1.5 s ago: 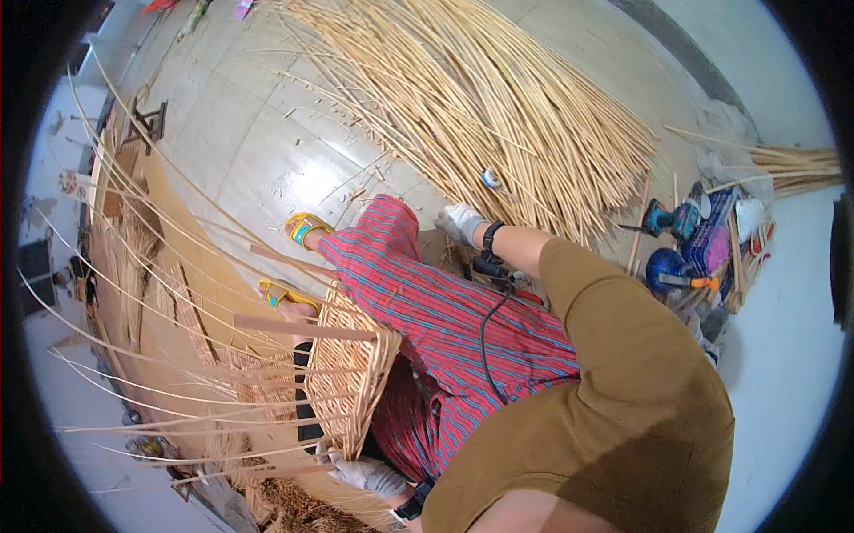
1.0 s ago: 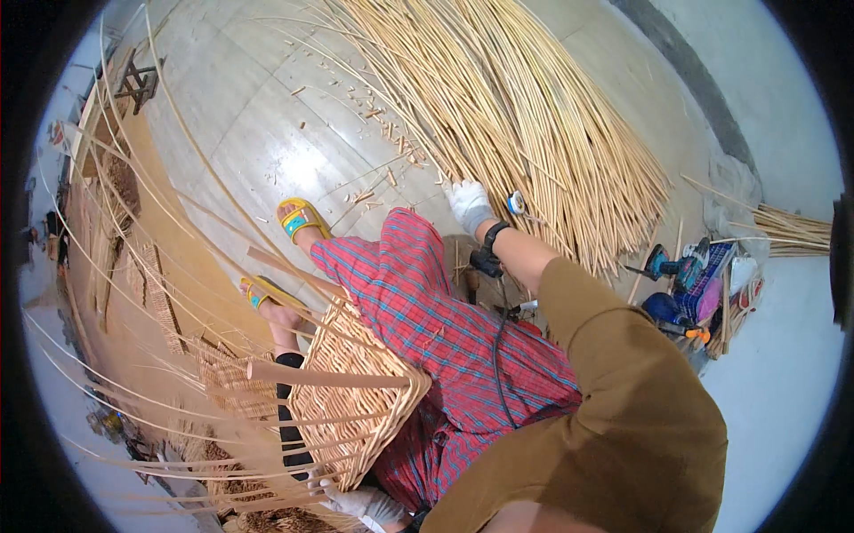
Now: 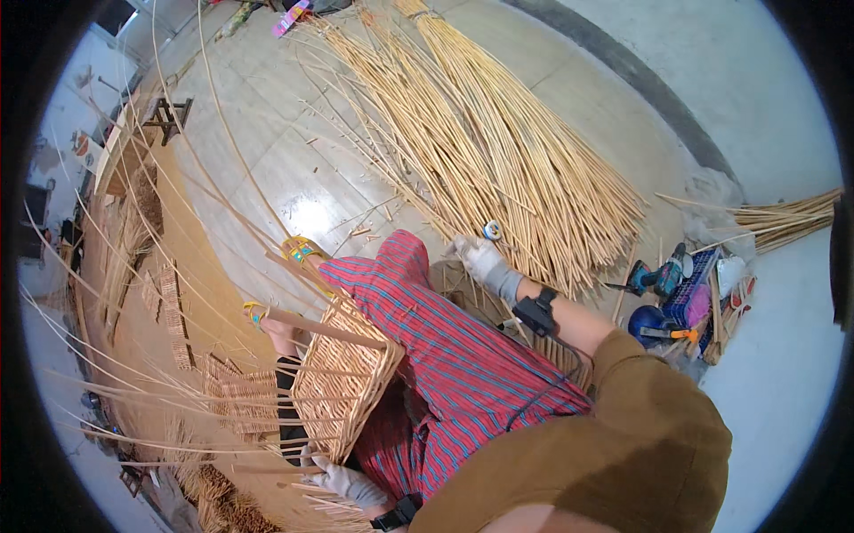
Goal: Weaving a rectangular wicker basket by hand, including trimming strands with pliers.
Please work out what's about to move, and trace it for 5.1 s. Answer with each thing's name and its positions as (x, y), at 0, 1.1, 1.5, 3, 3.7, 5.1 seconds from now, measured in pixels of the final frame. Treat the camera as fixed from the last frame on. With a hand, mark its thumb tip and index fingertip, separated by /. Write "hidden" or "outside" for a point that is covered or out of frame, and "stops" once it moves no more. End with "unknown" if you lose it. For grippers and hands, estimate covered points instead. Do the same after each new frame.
single long wicker strand: hidden hidden hidden (426, 214) (464, 221) hidden
left hand: (312, 456)/(308, 447) (310, 455)/(302, 453) (306, 460)/(303, 456) (396, 426)/(398, 403) (418, 421)/(417, 417) (471, 396)/(492, 407)
right hand: (454, 236)/(443, 245) (501, 246)/(497, 228) (492, 236)/(491, 227) (454, 348)/(447, 334) (432, 285)/(429, 277) (531, 210)/(535, 205)

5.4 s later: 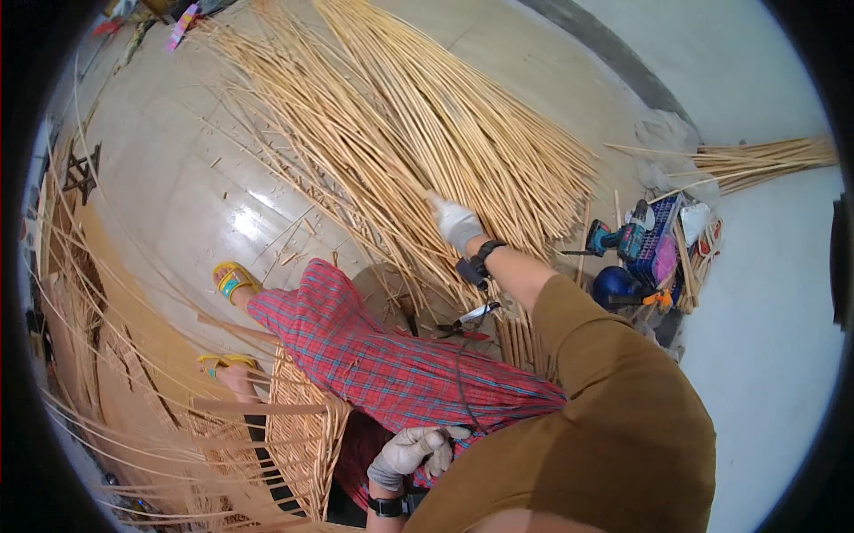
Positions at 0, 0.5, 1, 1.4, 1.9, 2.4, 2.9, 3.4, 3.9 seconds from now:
loose pile of wicker strands: (344, 160) (344, 160) (330, 168) (325, 180) (325, 180) (325, 180) (315, 166) (297, 182) (307, 187)
bunch of long wicker strands: hidden hidden hidden hidden hidden hidden hidden (403, 132) (419, 154)
left hand: (437, 434)/(464, 433) (435, 432)/(456, 427) (433, 429)/(457, 428) (436, 430)/(461, 427) (435, 430)/(461, 428) (435, 437)/(463, 432) (458, 461)/(476, 453) (449, 455)/(463, 445) (437, 438)/(457, 434)
right hand: (438, 214)/(434, 196) (377, 261)/(377, 244) (438, 273)/(428, 254) (445, 282)/(450, 270) (434, 246)/(439, 242) (410, 194)/(423, 172) (394, 151)/(410, 129) (361, 203)/(359, 186) (438, 230)/(452, 199)

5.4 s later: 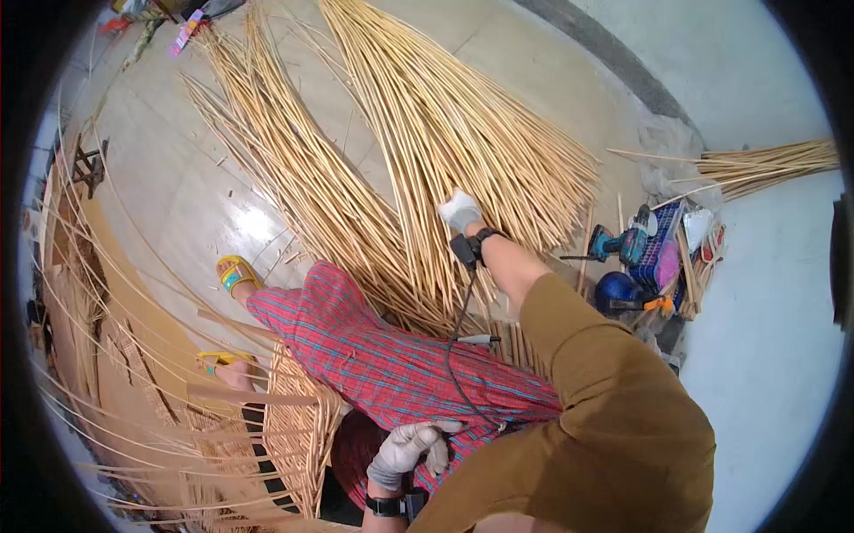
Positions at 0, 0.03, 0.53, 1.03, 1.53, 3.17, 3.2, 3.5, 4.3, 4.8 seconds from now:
right hand: (441, 207)/(455, 195) (443, 205)/(457, 193) (450, 205)/(454, 192) (425, 206)/(439, 197) (424, 201)/(442, 186) (411, 200)/(448, 193) (410, 202)/(452, 191) (424, 206)/(440, 196) (428, 212)/(441, 201) (402, 227)/(432, 208)

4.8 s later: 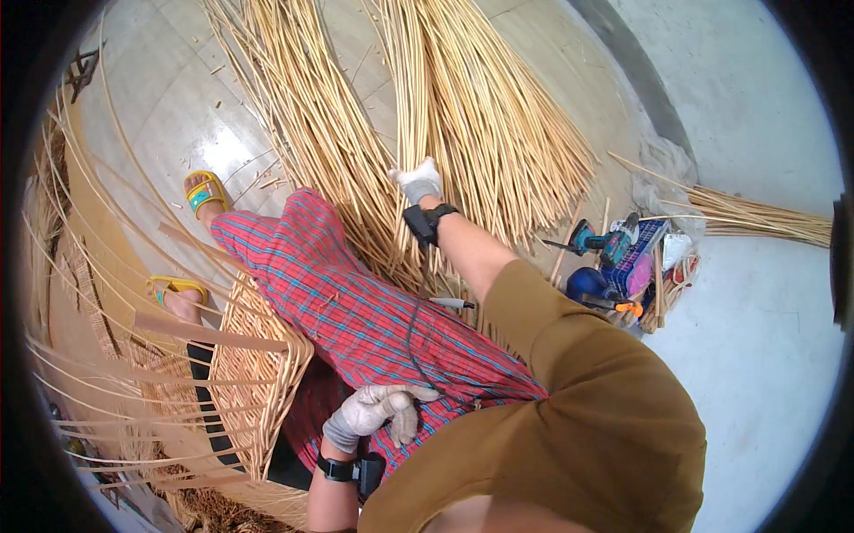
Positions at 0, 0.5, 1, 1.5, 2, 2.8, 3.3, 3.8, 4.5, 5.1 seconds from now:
bunch of long wicker strands: (414, 107) (437, 110) (443, 112) (443, 118) (434, 119) (438, 109) (432, 110) (424, 116) (428, 107) (429, 107)
right hand: (393, 173)/(427, 162) (433, 171)/(438, 167) (447, 180)/(458, 166) (444, 185)/(454, 180) (437, 190)/(446, 188) (447, 184)/(447, 196) (437, 185)/(445, 188) (423, 190)/(436, 185) stops

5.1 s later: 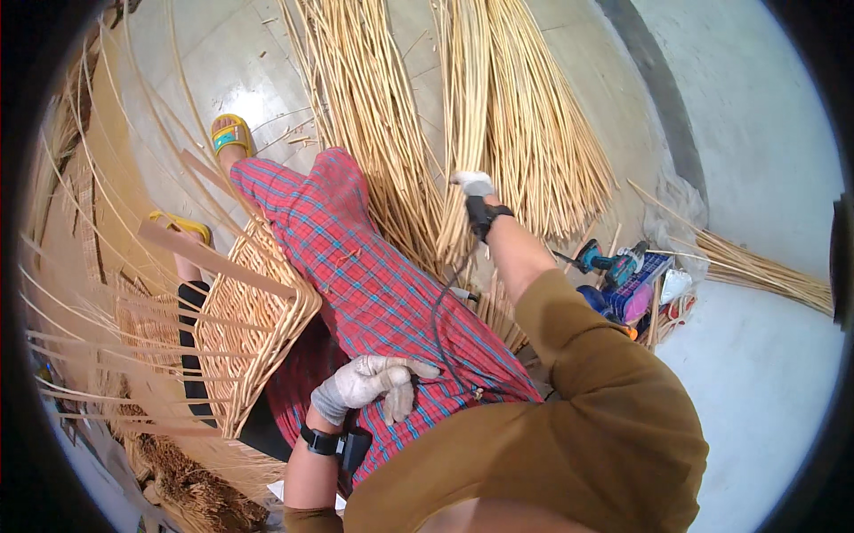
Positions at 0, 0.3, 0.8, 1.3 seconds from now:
bunch of long wicker strands: (468, 100) (534, 108) (485, 109) (496, 123)
left hand: (402, 369)/(430, 376) (407, 371)/(433, 378) (514, 180)/(496, 170) (524, 202)/(522, 211)
right hand: (452, 176)/(456, 182) (524, 173)/(528, 167) (486, 153)/(474, 165) (430, 196)/(427, 171)

